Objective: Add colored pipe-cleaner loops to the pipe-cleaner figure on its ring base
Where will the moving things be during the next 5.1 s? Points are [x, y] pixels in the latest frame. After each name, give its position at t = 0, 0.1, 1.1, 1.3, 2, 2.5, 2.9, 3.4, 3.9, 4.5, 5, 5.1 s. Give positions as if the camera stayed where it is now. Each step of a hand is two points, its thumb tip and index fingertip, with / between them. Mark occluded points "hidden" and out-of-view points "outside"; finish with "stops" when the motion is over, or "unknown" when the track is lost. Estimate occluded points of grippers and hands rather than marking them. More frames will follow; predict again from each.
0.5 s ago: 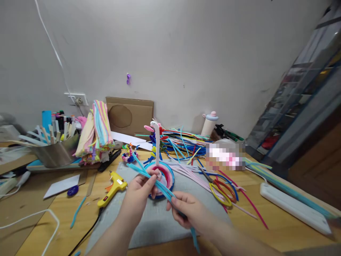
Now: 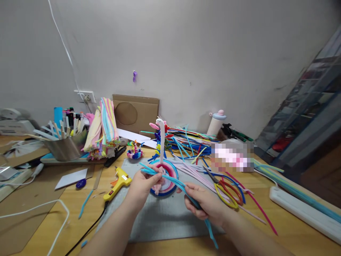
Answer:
light blue pipe-cleaner bunch: [178, 184] [179, 184] [180, 196] [164, 185] [169, 184] [169, 185] [171, 186] [170, 187] [170, 193] [167, 183] [152, 165] [152, 164]
left hand: [163, 174]/[160, 173] [165, 175]/[162, 174] [170, 184]/[167, 184] [171, 185]/[168, 183] [162, 176]/[164, 181] [161, 176]/[163, 175] [170, 184]/[171, 185] [169, 184]/[172, 185] [169, 190]/[171, 188] [150, 170]/[151, 170] [116, 162]/[119, 158] [116, 162]/[120, 158]
right hand: [185, 186]/[180, 192] [186, 184]/[181, 191] [176, 176]/[174, 172] [168, 188]/[166, 188] [171, 186]/[172, 190] [173, 188]/[173, 192] [169, 187]/[169, 194] [170, 188]/[171, 198] [170, 193]/[172, 205] [170, 186]/[173, 197] [185, 167]/[187, 174] [185, 164]/[186, 170]

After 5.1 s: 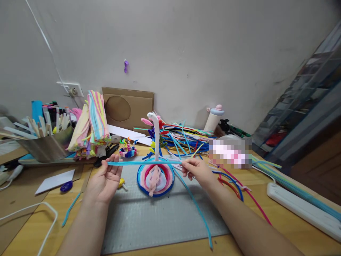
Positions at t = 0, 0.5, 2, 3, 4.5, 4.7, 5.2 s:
light blue pipe-cleaner bunch: [145, 164] [156, 161] [167, 223] [164, 216] [170, 221] stops
left hand: [104, 163]/[108, 158] [119, 167]/[120, 163] [165, 194]/[161, 188] [165, 191]/[159, 186] [165, 191]/[162, 187] [165, 190]/[162, 186] [166, 190]/[165, 192]
right hand: [181, 163]/[183, 169] [192, 155]/[193, 157] [166, 192]/[164, 197] [165, 192]/[163, 196] [164, 195]/[165, 194] stops

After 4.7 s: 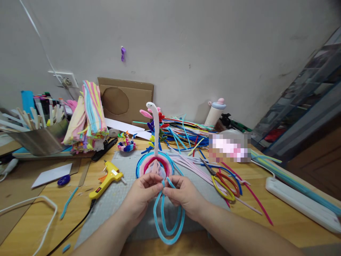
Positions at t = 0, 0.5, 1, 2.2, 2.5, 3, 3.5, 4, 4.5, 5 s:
light blue pipe-cleaner bunch: [169, 215] [168, 214] [171, 212] [172, 206] [173, 208] [173, 209] [173, 208] [177, 216] [178, 221] [167, 204]
left hand: [164, 185]/[161, 180] [165, 184]/[164, 187] [165, 183]/[163, 185] [166, 185]/[162, 185] [166, 186]/[164, 186] [164, 188]/[163, 188] [164, 187]/[164, 187] [165, 187]/[164, 186] [167, 192]/[166, 193] [166, 185]/[163, 186]
right hand: [163, 190]/[165, 188] [162, 190]/[165, 189] [168, 178]/[169, 179] [165, 185]/[167, 187] [165, 186]/[168, 187] [169, 180]/[168, 185] [168, 188]/[165, 201] [168, 190]/[166, 204] [169, 192]/[168, 211] [164, 189]/[161, 193]

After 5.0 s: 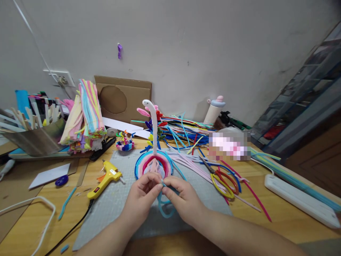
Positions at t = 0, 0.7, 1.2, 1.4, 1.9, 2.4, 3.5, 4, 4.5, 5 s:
light blue pipe-cleaner bunch: [165, 204] [174, 222] [170, 211] [177, 221] [161, 173] [156, 167] [155, 167] [156, 171] [155, 166] [150, 162]
single light blue pipe cleaner: [181, 174] [181, 174] [181, 174] [181, 174] [181, 174] [181, 174] [181, 174] [181, 174] [198, 195] [190, 191]
left hand: [164, 185]/[161, 185] [162, 190]/[161, 190] [164, 188]/[163, 186] [165, 190]/[165, 189] [143, 168]/[143, 169] [135, 161]/[133, 161] [136, 162]/[133, 163] [136, 163]/[134, 162] [132, 160]/[130, 159] [130, 161]/[128, 163]
right hand: [163, 189]/[159, 192] [165, 189]/[161, 205] [164, 191]/[161, 201] [162, 192]/[161, 205] [174, 172]/[172, 161] [178, 172]/[183, 168] [173, 169]/[178, 169] [172, 178]/[180, 179] [180, 173]/[184, 172] [177, 179]/[181, 181]

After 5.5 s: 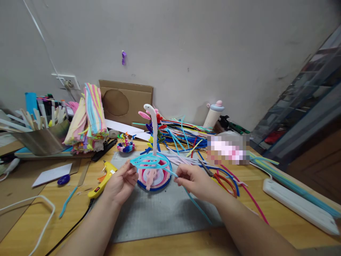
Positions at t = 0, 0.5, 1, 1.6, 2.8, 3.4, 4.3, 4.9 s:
light blue pipe-cleaner bunch: [150, 163] [158, 167] [160, 170] [162, 178] [153, 178] [156, 170] [154, 165] [155, 162]
single light blue pipe cleaner: [186, 190] [173, 191] [174, 186] [178, 187] [164, 195] [169, 181] [182, 170] [186, 155]
left hand: [131, 162]/[129, 163] [140, 165]/[139, 166] [145, 167]/[142, 170] [145, 168]/[142, 171] [139, 165]/[136, 167] [140, 165]/[137, 167] [136, 163]/[134, 166] [140, 164]/[137, 167]
right hand: [175, 180]/[179, 183] [169, 180]/[169, 162] [180, 160]/[176, 165] [178, 162]/[174, 168] [167, 175]/[164, 178] [175, 164]/[172, 166] [183, 164]/[180, 161] [184, 158]/[183, 153]

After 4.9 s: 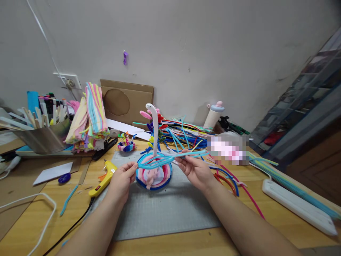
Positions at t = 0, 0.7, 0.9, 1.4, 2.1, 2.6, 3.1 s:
light blue pipe-cleaner bunch: [156, 161] [156, 166] [157, 165] [151, 171] [153, 214] stops
single light blue pipe cleaner: [186, 154] [184, 172] [189, 158] [186, 165] [164, 200] [164, 205] [164, 209]
left hand: [141, 164]/[138, 166] [140, 164]/[138, 166] [139, 164]/[136, 166] [128, 161]/[123, 166] [160, 177]/[156, 185] [162, 181]/[161, 186] [164, 184]/[161, 187]
right hand: [185, 158]/[184, 153] [174, 174]/[171, 166] [181, 160]/[176, 164] [177, 166]/[171, 171] [156, 203]/[156, 209] [164, 180]/[165, 189] [161, 186]/[167, 188]

